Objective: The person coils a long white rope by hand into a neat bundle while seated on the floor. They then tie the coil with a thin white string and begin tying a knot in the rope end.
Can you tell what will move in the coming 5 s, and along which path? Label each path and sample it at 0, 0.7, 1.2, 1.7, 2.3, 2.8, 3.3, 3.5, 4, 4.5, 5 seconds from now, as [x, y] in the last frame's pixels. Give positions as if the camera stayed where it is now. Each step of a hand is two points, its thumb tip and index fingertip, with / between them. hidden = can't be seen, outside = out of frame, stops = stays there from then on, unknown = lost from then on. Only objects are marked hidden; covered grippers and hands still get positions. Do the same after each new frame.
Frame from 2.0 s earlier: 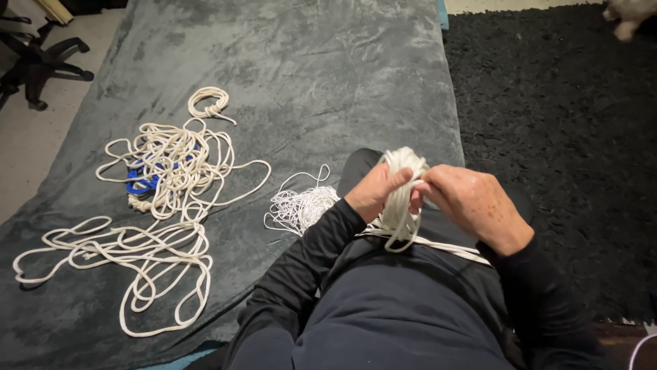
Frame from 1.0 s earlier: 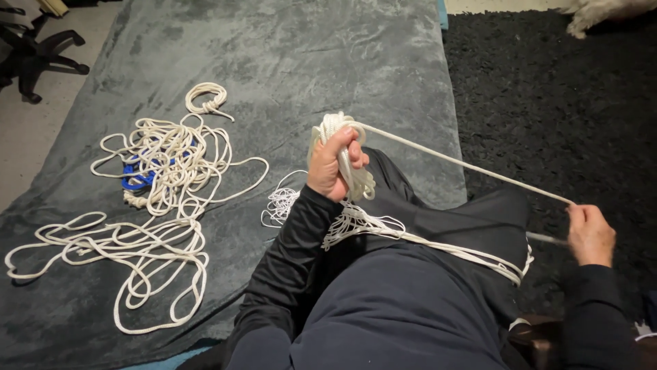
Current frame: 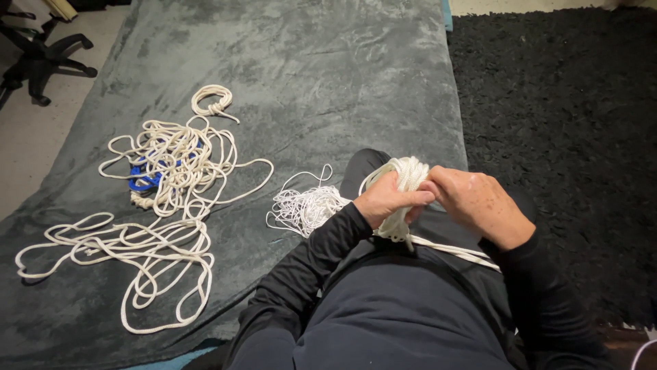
long white rope coil: [398, 195] [331, 152] [389, 184] [390, 190] [366, 163] [385, 184] [387, 186] [387, 186] [388, 189] [381, 189] [382, 192]
left hand: [429, 196]/[423, 196] [348, 123]/[352, 133] [425, 183]/[422, 184] [426, 189]/[421, 184] [382, 149]/[383, 155] [414, 178]/[409, 177] [419, 182]/[412, 175] [422, 184]/[415, 174] [421, 189]/[414, 184] [405, 183]/[401, 189] [407, 192]/[403, 193]
right hand: [428, 188]/[441, 190] [549, 208]/[554, 221] [423, 204]/[427, 207] [422, 176]/[430, 181] [436, 181]/[427, 165] [422, 181]/[425, 172] [420, 179]/[420, 177] [421, 180]/[417, 179] [418, 191]/[415, 195] [410, 185]/[414, 181] [411, 192]/[414, 181]

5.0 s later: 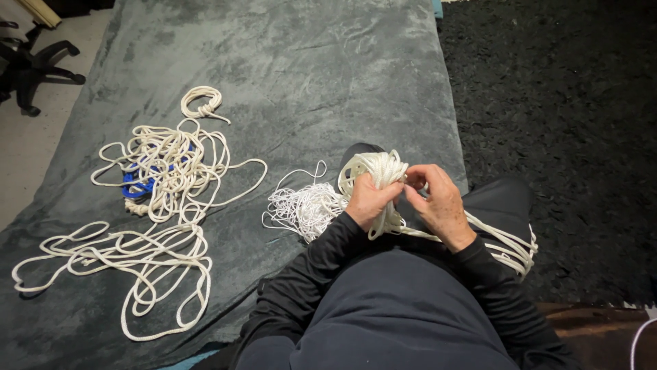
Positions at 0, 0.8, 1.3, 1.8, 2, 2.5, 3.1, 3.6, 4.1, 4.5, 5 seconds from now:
long white rope coil: [377, 187] [369, 182] [375, 187] [364, 180] [359, 177] [315, 167] [334, 170] [326, 173] [330, 169] [343, 176] [342, 173]
left hand: [402, 186]/[398, 187] [391, 171]/[385, 182] [402, 182]/[393, 193] [378, 164]/[371, 170] [370, 159]/[363, 164] [312, 144]/[315, 152] [346, 147]/[343, 149] [336, 147]/[333, 156] [341, 148]/[338, 156] [360, 158]/[356, 164] [361, 156]/[356, 165]
right hand: [405, 186]/[408, 175] [412, 186]/[405, 177] [401, 197]/[413, 200] [414, 184]/[410, 168] [419, 200]/[415, 185] [552, 189]/[544, 182] [448, 156]/[446, 137] [409, 211]/[408, 211] unknown

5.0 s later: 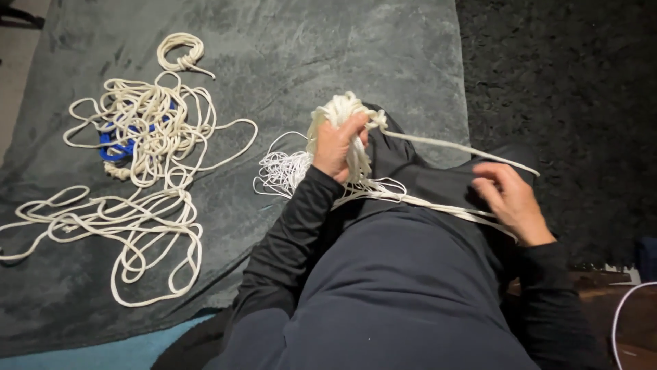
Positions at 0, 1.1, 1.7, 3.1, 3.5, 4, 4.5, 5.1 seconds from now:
long white rope coil: [345, 134] [344, 137] [373, 148] [406, 185] [395, 164] [325, 117] [362, 121] [399, 163]
left hand: [367, 115]/[361, 125] [364, 114]/[362, 124] [399, 134]/[395, 136] [428, 203]/[418, 203] [410, 156]/[410, 161] [334, 88]/[351, 82] [389, 104]/[393, 116] [422, 158]/[416, 166]
right hand: [478, 181]/[476, 170] [630, 202]/[618, 197] [501, 159]/[508, 134] [418, 160]/[406, 145] [415, 170]/[428, 120] [590, 171]/[586, 171] [450, 201]/[445, 192] [430, 122]/[432, 125]

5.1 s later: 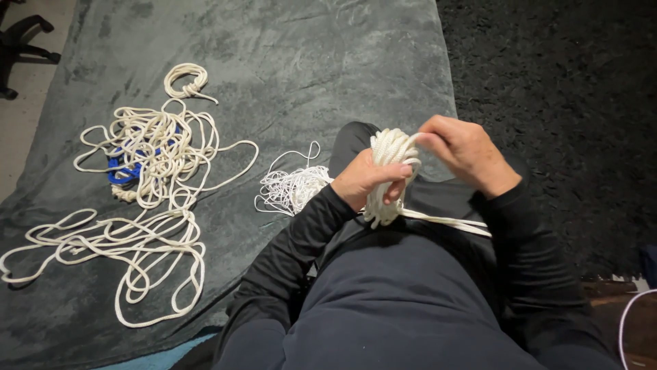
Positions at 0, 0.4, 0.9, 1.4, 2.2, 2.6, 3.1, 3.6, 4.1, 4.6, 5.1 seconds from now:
long white rope coil: [391, 175] [348, 146] [372, 147] [389, 177] [344, 138] [383, 165] [394, 177] [393, 174] [374, 159] [370, 158] [375, 160]
left hand: [411, 169]/[407, 177] [349, 126]/[357, 132] [396, 130]/[399, 138] [414, 171]/[412, 166] [357, 104]/[360, 109] [414, 148]/[409, 153] [431, 172]/[431, 175] [405, 152]/[406, 167] [376, 125]/[386, 143] [375, 126]/[384, 145] [387, 128]/[393, 144]
right hand: [419, 135]/[421, 138] [556, 166]/[559, 169] [416, 203]/[411, 202] [412, 151]/[415, 150] [493, 196]/[490, 197] [436, 199]/[427, 195] [427, 183]/[431, 183] [477, 149]/[470, 151] [540, 169]/[536, 169] [563, 173]/[560, 172] outside/[644, 100]

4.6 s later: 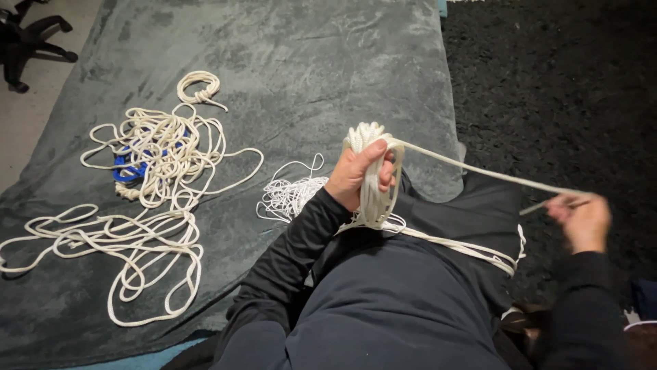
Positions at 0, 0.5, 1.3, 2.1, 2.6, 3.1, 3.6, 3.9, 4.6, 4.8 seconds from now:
long white rope coil: [374, 173] [380, 175] [381, 163] [402, 194] [351, 164] [322, 149] [349, 147] [399, 179] [356, 165] [351, 163]
left hand: [383, 141]/[390, 159] [394, 144]/[399, 159] [406, 145]/[413, 159] [430, 190]/[425, 188] [377, 152]/[371, 165] [322, 122]/[323, 133] [375, 131]/[374, 134] [415, 155]/[415, 159] [371, 145]/[367, 154] [366, 139]/[361, 147]
right hand: [560, 201]/[558, 200] [655, 134]/[639, 136] [437, 240]/[440, 239] [426, 171]/[424, 162] [531, 195]/[526, 198] [597, 199]/[592, 202] [463, 225]/[464, 226] [431, 172]/[434, 173] [512, 187]/[506, 192] [541, 204]/[536, 207]

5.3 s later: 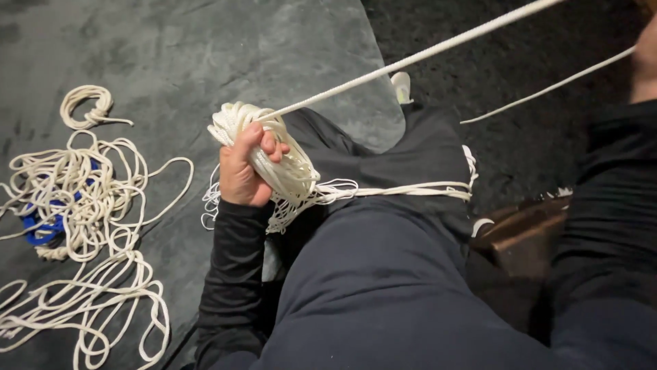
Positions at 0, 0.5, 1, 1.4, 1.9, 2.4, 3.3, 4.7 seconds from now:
long white rope coil: [265, 149] [279, 147] [301, 139] [323, 159] [221, 138] [277, 139] [227, 129] [286, 99]
left hand: [259, 125]/[262, 141] [273, 120]/[276, 131] [325, 115]/[325, 119] [352, 145]/[347, 144] [191, 109]/[198, 118] [296, 115]/[304, 122] [223, 101]/[225, 106] [281, 54]/[288, 58]

